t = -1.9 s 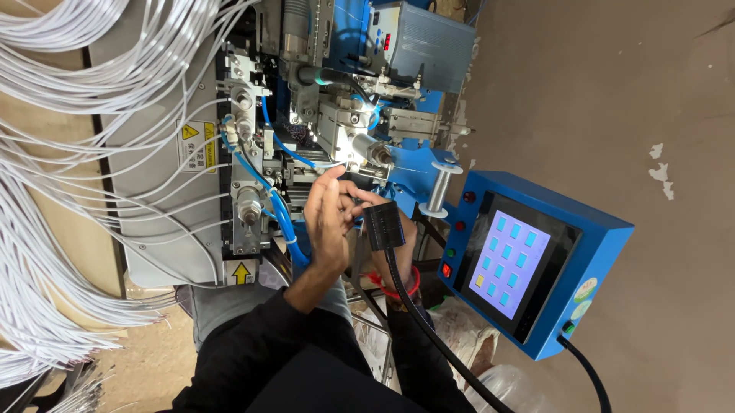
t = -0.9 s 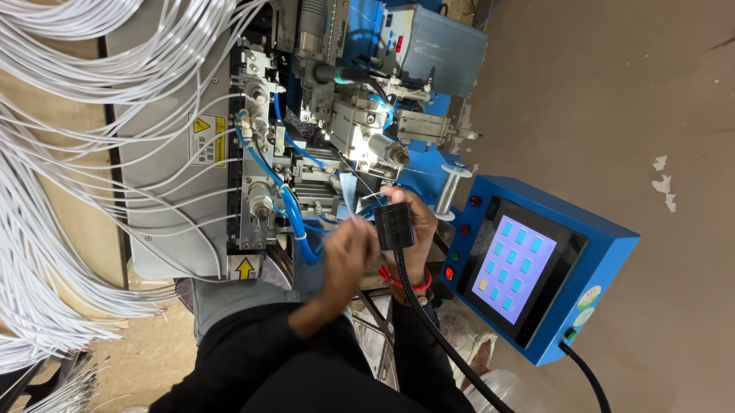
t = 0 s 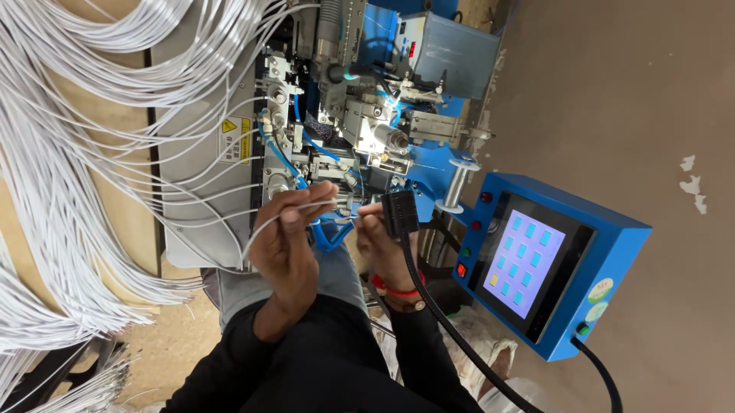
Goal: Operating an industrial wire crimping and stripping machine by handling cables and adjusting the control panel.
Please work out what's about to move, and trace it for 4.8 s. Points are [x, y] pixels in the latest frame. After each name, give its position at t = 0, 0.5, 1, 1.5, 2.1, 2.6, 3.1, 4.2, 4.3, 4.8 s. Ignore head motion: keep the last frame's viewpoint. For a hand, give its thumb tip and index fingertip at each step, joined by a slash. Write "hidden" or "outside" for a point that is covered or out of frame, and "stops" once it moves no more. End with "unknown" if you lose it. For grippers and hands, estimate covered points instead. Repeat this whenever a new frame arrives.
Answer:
short white cable piece: [287, 210] [281, 200] [282, 172] [276, 161] [276, 162] [279, 168] [284, 183] [326, 163] [326, 167] [319, 161]
left hand: [291, 209]/[303, 189] [275, 199]/[293, 180] [285, 169]/[305, 155] [276, 160]/[303, 146] [276, 162]/[301, 146] [283, 166]/[305, 151] [301, 184]/[308, 169] [328, 178]/[337, 163] [329, 177]/[335, 163] [323, 174]/[327, 160]
right hand: [369, 218]/[362, 209] [344, 233]/[341, 221] [356, 226]/[353, 216] [358, 216]/[350, 220] [355, 219]/[350, 222] [354, 218]/[352, 223] [349, 213]/[336, 194] [334, 193]/[323, 182] [343, 189]/[327, 178] [328, 201]/[321, 190]

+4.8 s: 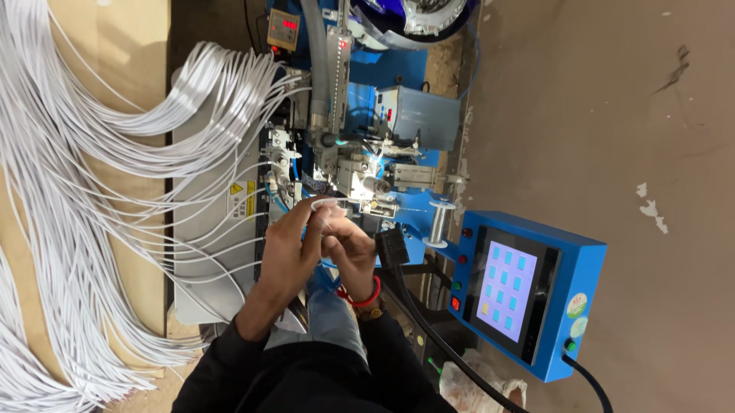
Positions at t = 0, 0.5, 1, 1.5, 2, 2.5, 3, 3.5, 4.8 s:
short white cable piece: [320, 203] [322, 198] [324, 202] [317, 197] [317, 207] [318, 206] [316, 210] [323, 218] [325, 203]
left hand: [324, 212]/[327, 200] [324, 214]/[326, 201] [329, 216]/[327, 213] [333, 221]/[328, 219] [331, 222]/[327, 215] [332, 220]/[328, 215] [328, 219]/[327, 216] [324, 220]/[334, 214] [325, 205]/[321, 202]
right hand: [329, 238]/[323, 229] [333, 232]/[331, 220] [335, 230]/[334, 225] [341, 227]/[335, 219] [335, 227]/[334, 215] [337, 228]/[338, 220] [336, 225]/[333, 219] [336, 226]/[337, 210] [332, 214]/[338, 203]

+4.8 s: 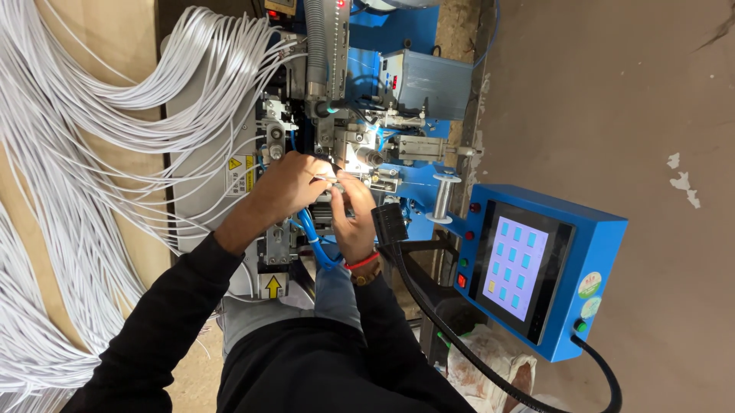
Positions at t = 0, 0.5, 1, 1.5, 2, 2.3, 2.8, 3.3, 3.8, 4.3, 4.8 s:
short white cable piece: [326, 179] [322, 197] [316, 200] [313, 191] [310, 181] [313, 190] [310, 188] [302, 172] [305, 172] stops
left hand: [326, 181]/[322, 178] [303, 201]/[307, 196] [309, 205]/[312, 190] [297, 203]/[295, 195] [284, 215]/[287, 204] [295, 234]/[298, 226] [295, 233]/[298, 218] [283, 202]/[282, 191] [290, 192]/[288, 182] [282, 185]/[280, 176] [281, 178]/[280, 169]
right hand: [334, 191]/[339, 178] [312, 193]/[308, 178] [307, 196]/[303, 187] [310, 188]/[302, 173] [340, 198]/[320, 195] [335, 178]/[320, 179] [334, 175]/[322, 175] [338, 176]/[329, 165] [342, 176]/[335, 165] stops

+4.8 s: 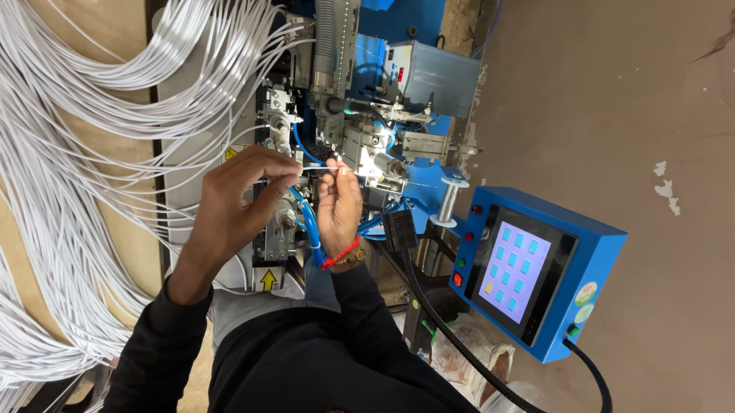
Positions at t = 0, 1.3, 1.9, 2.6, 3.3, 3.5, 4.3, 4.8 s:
left hand: [292, 179]/[291, 170] [290, 124]/[288, 104] [324, 201]/[320, 197] [322, 178]/[320, 174] stops
right hand: [347, 171]/[339, 161] [336, 181]/[333, 167] [374, 195]/[368, 181] [362, 203]/[348, 202] [369, 207]/[370, 228] [372, 208]/[371, 228] [370, 212]/[366, 227] [356, 205]/[356, 221]

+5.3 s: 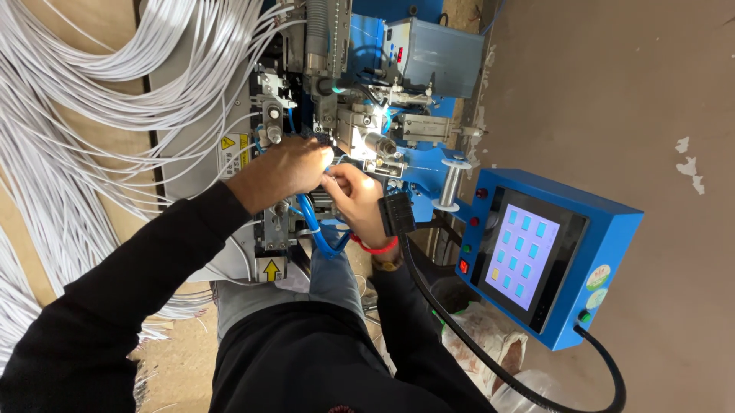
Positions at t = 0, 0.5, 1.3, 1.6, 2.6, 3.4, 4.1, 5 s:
right hand: [323, 180]/[325, 178] [341, 191]/[335, 182] [321, 202]/[330, 174] [339, 193]/[338, 173] [330, 180]/[332, 174] [335, 184]/[333, 172] [333, 175]/[334, 170] [330, 181]/[331, 178]

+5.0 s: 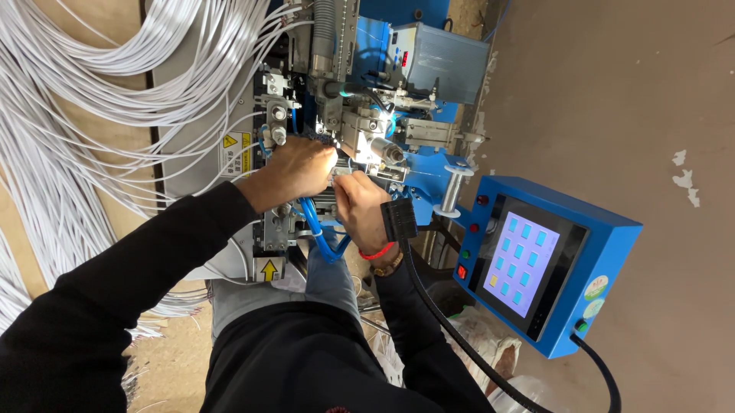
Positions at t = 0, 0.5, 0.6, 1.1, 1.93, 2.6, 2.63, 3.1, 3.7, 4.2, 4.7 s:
blue air tube: [295, 124] [295, 124] [295, 124] [295, 124] [295, 124] [302, 130] [301, 129] [320, 196] [306, 159] [311, 140] [311, 152]
left hand: [325, 173]/[321, 167] [325, 170]/[322, 163] [326, 170]/[324, 162] [326, 169]/[322, 165] [325, 169]/[323, 168] [301, 209]/[321, 192] [299, 211]/[317, 195] [254, 199]/[263, 190] [306, 173]/[301, 158] [314, 157]/[308, 149] [312, 161]/[304, 156]
right hand: [335, 184]/[337, 181] [343, 185]/[343, 180] [343, 183]/[342, 181] [343, 189]/[346, 180] [339, 186]/[342, 186] [307, 177]/[320, 168] [308, 174]/[322, 168] [338, 212]/[341, 214] [314, 183]/[322, 157] [323, 178]/[322, 170] [325, 180]/[330, 163]

